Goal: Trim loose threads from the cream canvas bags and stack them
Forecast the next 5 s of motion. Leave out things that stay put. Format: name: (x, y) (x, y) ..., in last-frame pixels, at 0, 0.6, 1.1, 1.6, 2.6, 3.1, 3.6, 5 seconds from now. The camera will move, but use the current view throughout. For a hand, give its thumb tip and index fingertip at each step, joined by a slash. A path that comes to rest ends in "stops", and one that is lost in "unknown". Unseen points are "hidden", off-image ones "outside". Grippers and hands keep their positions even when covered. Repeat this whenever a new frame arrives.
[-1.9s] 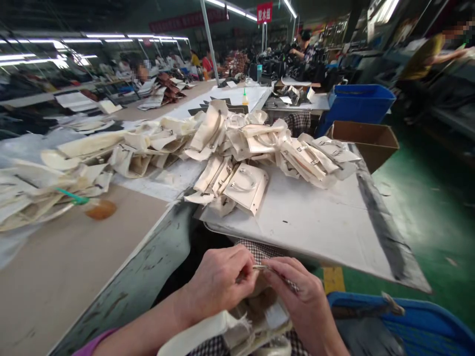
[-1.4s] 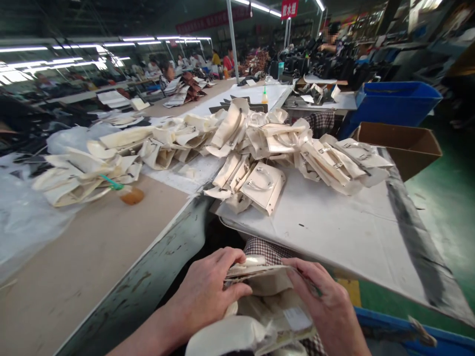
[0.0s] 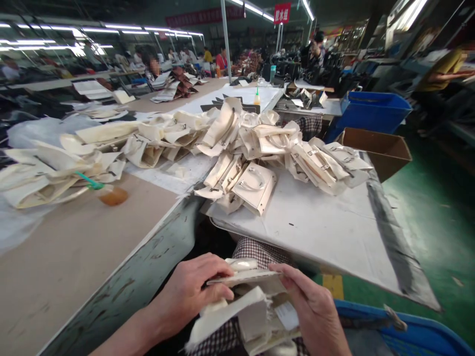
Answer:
cream canvas handbag with lining: (252, 309) (252, 312) (260, 303) (247, 286) (272, 308) (259, 292) (250, 295) (263, 305)
left hand: (232, 284)/(236, 281) (269, 270)/(258, 276) (270, 262)/(287, 256) (278, 245)/(270, 250) (241, 244)/(247, 248) (248, 261)/(249, 255) (243, 260)/(249, 249) (250, 254)/(245, 261)
right hand: (283, 278)/(272, 272) (278, 273)/(274, 262) (291, 279)/(283, 272) (300, 275)/(297, 251) outside (298, 291)/(302, 271) (286, 302)/(275, 282) (284, 292)/(263, 269)

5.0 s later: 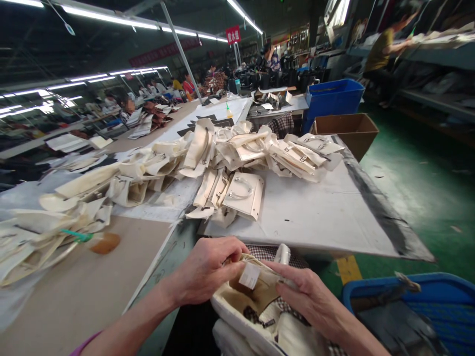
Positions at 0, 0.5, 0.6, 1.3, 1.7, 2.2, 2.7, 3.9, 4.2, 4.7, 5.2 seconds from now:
cream canvas handbag with lining: (260, 307) (249, 307) (248, 307) (251, 312) (255, 315) (251, 317) (251, 320) (249, 314) (249, 308) (256, 319) (251, 310)
left hand: (239, 262)/(236, 270) (238, 273)/(244, 251) (235, 274)/(245, 259) (234, 290)/(241, 276) (237, 292)/(245, 278) (243, 287)/(248, 274) (246, 296)/(245, 275) (237, 304)/(246, 273) (236, 276)/(243, 268) (247, 294)/(249, 274) (237, 268)/(252, 263)
right hand: (278, 288)/(256, 273) (274, 295)/(255, 279) (271, 295)/(255, 278) (268, 281)/(249, 275) (272, 288)/(257, 289) (261, 281)/(254, 280) (251, 294)/(256, 287) (294, 305)/(263, 277) (287, 293)/(265, 262) (263, 284)/(252, 271) (266, 282)/(264, 281)

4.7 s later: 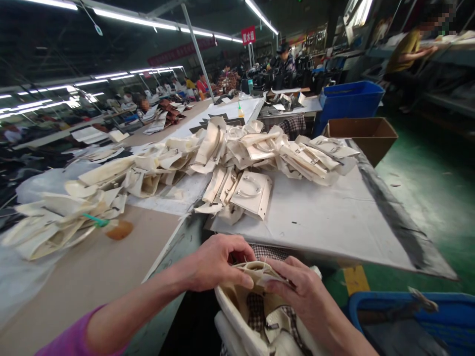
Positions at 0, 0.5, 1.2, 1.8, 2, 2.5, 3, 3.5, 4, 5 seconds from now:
cream canvas handbag with lining: (261, 314) (258, 304) (259, 302) (258, 303) (257, 307) (257, 312) (264, 315) (270, 322) (256, 306) (252, 314)
left hand: (254, 289)/(257, 270) (245, 263)/(260, 259) (257, 269)/(264, 263) (261, 273)/(266, 269) (258, 281)/(265, 271) (253, 284)/(263, 276) (256, 281)/(263, 275) (263, 282)/(267, 277) (252, 280)/(254, 260) (250, 285)/(244, 281)
right hand: (269, 282)/(258, 268) (273, 278)/(271, 278) (275, 273)/(276, 285) (276, 272)/(280, 286) (275, 275)/(282, 284) (271, 280)/(261, 280) (279, 292)/(268, 288) (283, 289)/(272, 295) (263, 272)/(250, 259) (259, 284)/(251, 291)

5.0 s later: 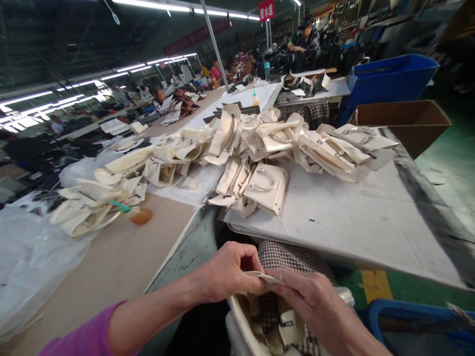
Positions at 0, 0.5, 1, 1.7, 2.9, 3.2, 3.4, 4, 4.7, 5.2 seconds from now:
cream canvas handbag with lining: (269, 318) (271, 321) (262, 328) (246, 326) (259, 308) (261, 316) (261, 316) (268, 311) (261, 311) (265, 307)
left hand: (266, 288)/(260, 282) (270, 292)/(263, 285) (256, 295)/(257, 281) (250, 294)/(253, 299) (247, 273)/(256, 277) (250, 281)/(255, 291) (251, 278)/(257, 278) (250, 271)/(261, 274) (248, 285)/(253, 292) (255, 268)/(256, 274)
right hand: (276, 287)/(267, 293) (278, 290)/(270, 297) (271, 286)/(261, 286) (272, 307)/(259, 297) (272, 273)/(261, 271) (272, 276)/(262, 270) (273, 275)/(262, 269) (267, 262)/(274, 279) (267, 263)/(261, 270) (270, 276)/(261, 263)

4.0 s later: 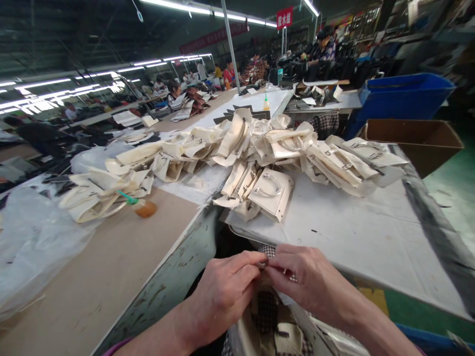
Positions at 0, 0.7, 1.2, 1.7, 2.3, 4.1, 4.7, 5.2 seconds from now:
cream canvas handbag with lining: (271, 318) (264, 318) (268, 315) (269, 311) (264, 315) hidden (329, 315) (256, 313)
left hand: (255, 276)/(265, 281) (251, 291)/(257, 298) (259, 274)/(260, 280) (262, 274)/(261, 269) (263, 282)/(257, 276) (253, 231)/(255, 227) (281, 321)/(289, 291) (239, 266)/(245, 267)
right hand: (271, 269)/(278, 288) (272, 271)/(265, 276) (273, 284)/(266, 270) (280, 277)/(265, 268) (275, 278)/(262, 280) unknown

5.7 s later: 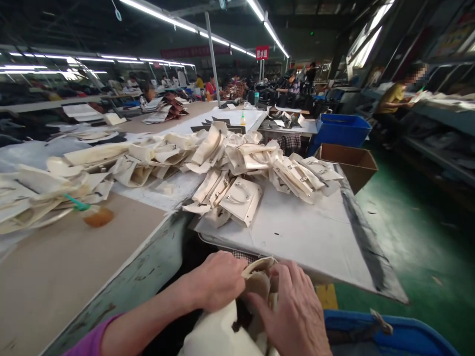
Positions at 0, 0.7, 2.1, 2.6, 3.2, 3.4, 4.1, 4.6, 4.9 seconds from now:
cream canvas handbag with lining: (241, 314) (237, 311) (240, 305) (243, 307) (243, 312) (243, 313) (248, 311) stops
left hand: (239, 279)/(238, 285) (230, 289)/(233, 295) (259, 262)/(269, 261) (268, 279)/(274, 271) (272, 282)/(274, 279) (273, 282)/(274, 281) (280, 275)/(278, 282) (280, 270)/(277, 276) (279, 271)/(274, 275)
right hand: (256, 291)/(268, 282) (267, 265)/(261, 273) (273, 281)/(276, 293) (283, 281)/(274, 277) (281, 283)/(274, 286) (282, 284)/(275, 286) (286, 284)/(283, 289) stops

